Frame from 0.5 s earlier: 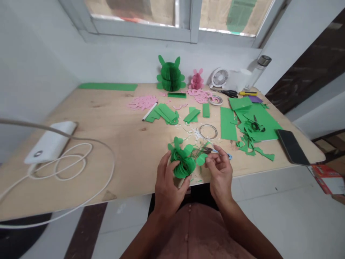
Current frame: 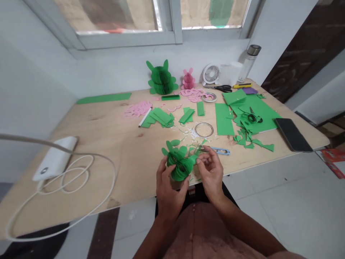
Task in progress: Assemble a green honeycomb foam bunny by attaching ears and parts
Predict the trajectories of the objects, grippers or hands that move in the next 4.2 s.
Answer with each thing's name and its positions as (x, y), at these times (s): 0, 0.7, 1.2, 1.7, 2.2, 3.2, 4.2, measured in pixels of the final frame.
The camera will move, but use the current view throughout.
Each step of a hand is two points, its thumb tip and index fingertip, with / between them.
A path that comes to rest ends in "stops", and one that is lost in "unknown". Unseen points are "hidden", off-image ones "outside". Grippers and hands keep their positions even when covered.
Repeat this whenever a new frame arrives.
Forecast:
right hand: (198, 160)/(203, 148) (197, 160)/(202, 148) (195, 161)/(201, 149) (194, 161)/(201, 150) (195, 161)/(201, 149) (194, 162)/(200, 149) (192, 172)/(196, 156)

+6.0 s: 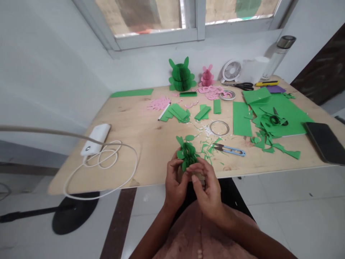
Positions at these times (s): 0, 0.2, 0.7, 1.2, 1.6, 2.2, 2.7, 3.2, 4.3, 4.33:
green honeycomb bunny: (188, 155) (187, 155) (185, 155) (186, 155) (187, 155) (188, 158) (188, 161) (188, 159) (190, 163) (190, 163)
left hand: (188, 170)/(182, 164) (186, 169)/(181, 163) (182, 166)/(178, 160) (183, 164)/(178, 156) (182, 161)/(179, 158) (182, 160)/(182, 160) (184, 160)/(184, 161) (183, 160)/(184, 159) (185, 160)/(185, 161) (185, 161)/(185, 161)
right hand: (195, 177)/(197, 160) (195, 174)/(198, 158) (195, 168)/(198, 153) (194, 162)/(195, 144) (195, 166)/(197, 148) (196, 166)/(197, 148) (194, 165)/(188, 147) (196, 164)/(191, 147) (199, 166)/(193, 149) (199, 166)/(194, 149)

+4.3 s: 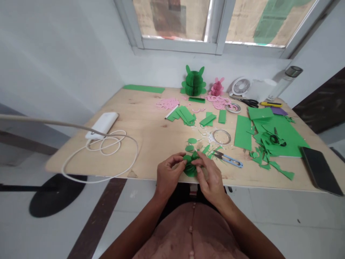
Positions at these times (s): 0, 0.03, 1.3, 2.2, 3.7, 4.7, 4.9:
right hand: (199, 169)/(197, 152) (200, 169)/(198, 152) (202, 163)/(202, 146) (197, 166)/(192, 164) (195, 168)/(190, 163) (195, 168)/(192, 163) (196, 168)/(192, 165)

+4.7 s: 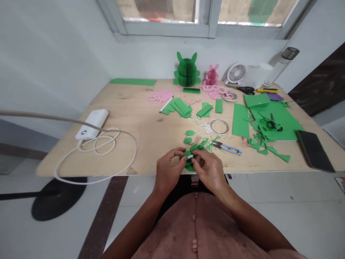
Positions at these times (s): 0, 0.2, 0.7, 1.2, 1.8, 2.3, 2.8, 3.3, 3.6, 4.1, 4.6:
right hand: (195, 159)/(191, 155) (195, 159)/(191, 156) (195, 159)/(191, 157) (196, 158)/(194, 161) (195, 159)/(195, 163) (193, 156)/(193, 161) (194, 157)/(193, 161) (194, 157)/(194, 161) (194, 157)/(194, 159) stops

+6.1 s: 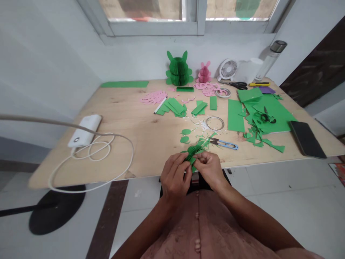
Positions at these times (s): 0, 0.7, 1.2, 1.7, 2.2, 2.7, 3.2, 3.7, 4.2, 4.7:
green honeycomb bunny: (193, 155) (194, 152) (193, 150) (189, 148) (183, 139) (184, 138) (182, 139) (184, 139) (183, 136) (184, 134)
left hand: (187, 165)/(192, 166) (190, 167)/(195, 167) (193, 169)/(197, 169) (183, 149)/(188, 140) (180, 148)/(178, 133) (184, 147)/(177, 133) (189, 146)/(179, 133) (187, 144)/(180, 132) (190, 141)/(180, 132) (178, 139)/(175, 132)
right hand: (193, 161)/(192, 162) (195, 156)/(204, 168) (194, 158)/(197, 164) (196, 156)/(207, 161) (206, 143)/(202, 138) (197, 145)/(197, 140) (196, 143)/(194, 141) (197, 142)/(195, 140) (190, 147)/(200, 129) (198, 138)/(201, 126)

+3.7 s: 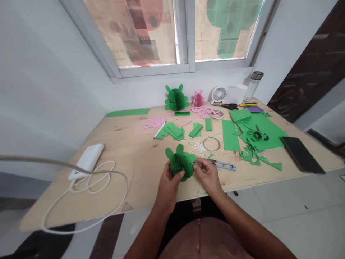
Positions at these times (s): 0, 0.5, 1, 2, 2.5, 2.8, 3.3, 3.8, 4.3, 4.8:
green honeycomb bunny: (182, 164) (181, 161) (181, 159) (182, 163) (181, 167) (178, 167) (171, 184) (175, 185) (178, 185) (175, 178)
left hand: (185, 170)/(178, 157) (187, 167)/(178, 157) (176, 166)/(173, 158) (180, 169)/(178, 162) (176, 170)/(173, 167) (172, 170)/(170, 168) (161, 175)/(167, 171) (169, 174)/(176, 169) (170, 177)/(174, 171) (168, 173)/(170, 171)
right hand: (194, 166)/(192, 163) (188, 171)/(197, 152) (195, 162)/(197, 149) (195, 156)/(194, 148) (192, 158)/(192, 150) (201, 157)/(201, 151) (186, 163)/(181, 159) (180, 169)/(182, 166) (183, 169)/(180, 169) (193, 161)/(190, 156)

